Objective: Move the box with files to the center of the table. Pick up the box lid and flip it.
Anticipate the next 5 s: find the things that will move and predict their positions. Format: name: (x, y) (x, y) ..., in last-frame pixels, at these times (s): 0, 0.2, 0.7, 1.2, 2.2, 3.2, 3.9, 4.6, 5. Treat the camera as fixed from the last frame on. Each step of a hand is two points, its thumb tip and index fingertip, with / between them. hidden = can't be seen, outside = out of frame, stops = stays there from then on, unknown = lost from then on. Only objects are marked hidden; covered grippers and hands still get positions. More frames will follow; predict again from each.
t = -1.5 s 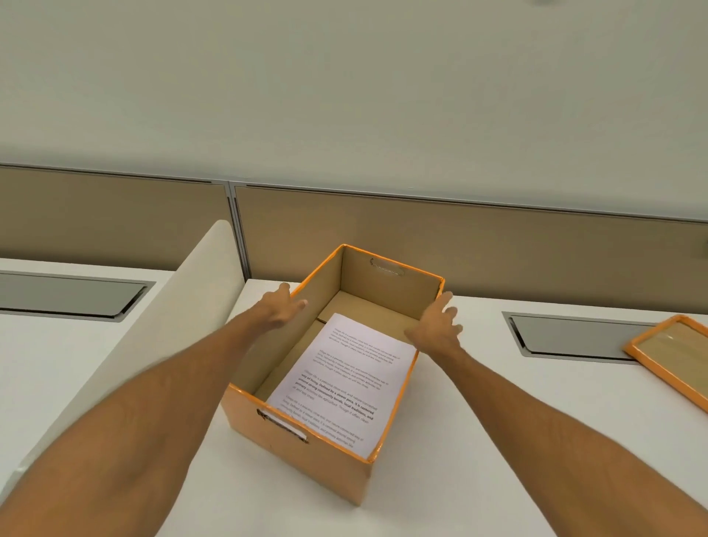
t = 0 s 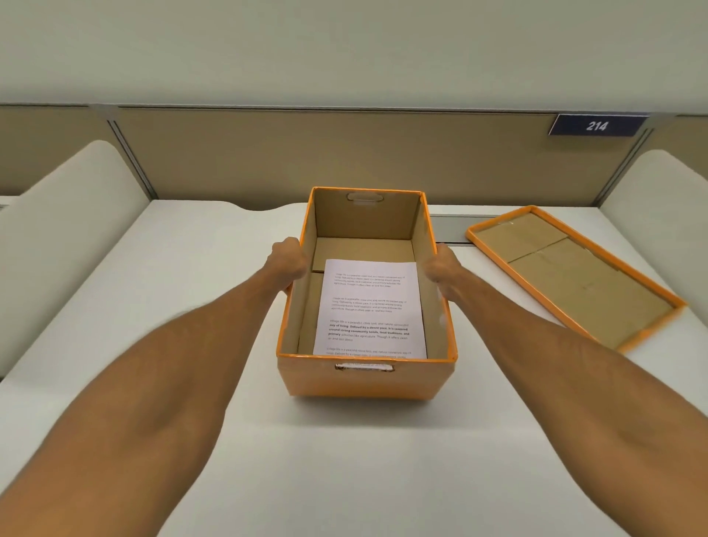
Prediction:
orange cardboard box with papers: (365, 297) (371, 304) (371, 311) (374, 297) stops
orange box lid: (573, 275) (573, 275) (573, 275) (573, 275) (573, 275) (567, 284) (556, 254) (429, 191) (366, 185)
left hand: (299, 258)/(297, 256) (303, 268)/(299, 264) (307, 276)/(297, 266) (404, 231)/(383, 206) (575, 272)/(542, 246) (525, 275)/(501, 246) (491, 234)/(486, 217) (359, 139)/(365, 132) (325, 116)/(311, 102)
right hand: (425, 267)/(430, 256) (427, 273)/(430, 261) (418, 270)/(430, 261) (455, 243)/(479, 228) (621, 261)/(645, 243) (625, 277)/(626, 271) (615, 244)/(614, 237) (493, 200)/(491, 195) (359, 95)/(361, 126)

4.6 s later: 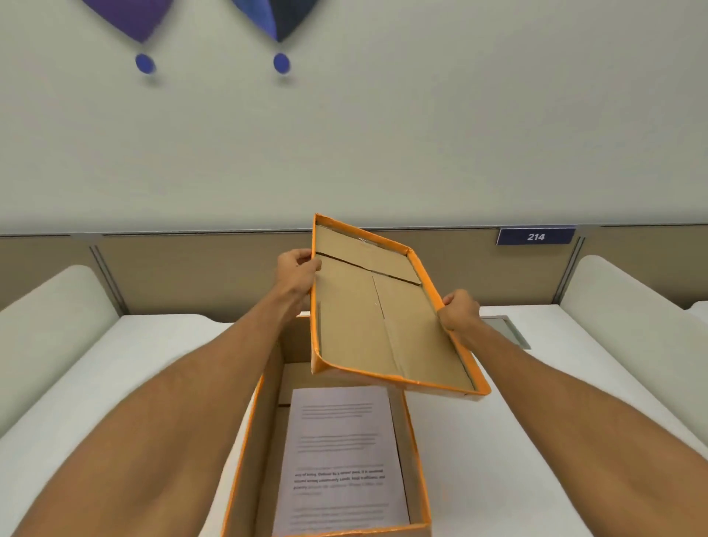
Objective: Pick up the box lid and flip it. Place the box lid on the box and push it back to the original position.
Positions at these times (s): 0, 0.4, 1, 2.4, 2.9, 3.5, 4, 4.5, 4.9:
orange box lid: (384, 310) (316, 312) (308, 299) (328, 374) (334, 390) (332, 408) (327, 421) (329, 420) (335, 418)
left hand: (314, 267)/(320, 260) (278, 253)/(268, 239) (264, 230)/(273, 251) (252, 344)/(256, 344) (260, 355)/(260, 350) (257, 373)/(253, 368) (268, 397)/(254, 377) (277, 389)/(261, 378) (305, 354)/(290, 336)
right hand: (447, 315)/(445, 309) (309, 235)/(314, 258) (326, 217)/(335, 217) (374, 331)/(374, 336) (385, 350)/(384, 355) (387, 370)/(395, 370) (372, 395)/(395, 378) (372, 381)/(395, 369) (348, 350)/(370, 334)

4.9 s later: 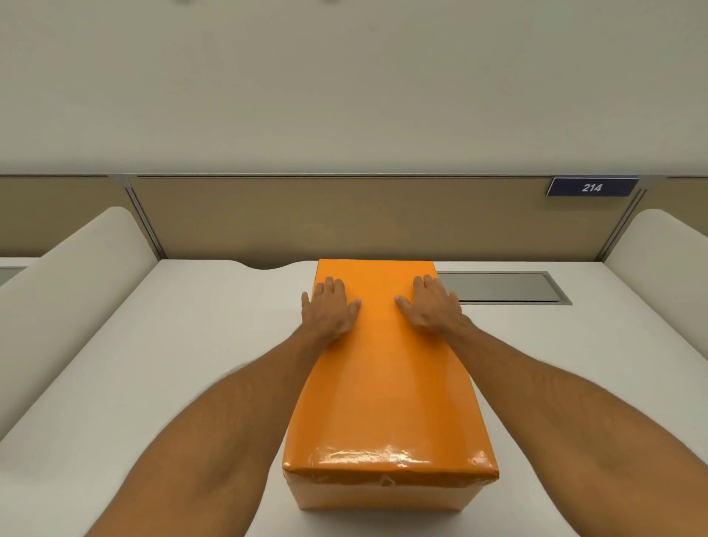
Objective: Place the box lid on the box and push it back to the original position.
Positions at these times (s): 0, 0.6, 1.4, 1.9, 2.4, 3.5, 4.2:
orange cardboard box with papers: (385, 495) (385, 495) (391, 489) (317, 433) (165, 386) (96, 343) (95, 337)
orange box lid: (385, 360) (383, 364) (376, 353) (308, 315) (206, 300) (156, 275) (153, 273)
left hand: (355, 298)/(337, 281) (357, 296)/(335, 277) (317, 313)/(302, 331) (258, 293)/(247, 306) (152, 268)/(148, 278) (111, 247)/(117, 256) (114, 242)/(97, 240)
right hand: (397, 296)/(417, 282) (398, 295)/(416, 279) (414, 320)/(431, 331) (340, 279)/(362, 291) (232, 266)/(264, 278) (183, 251)/(215, 265) (181, 247)/(218, 261)

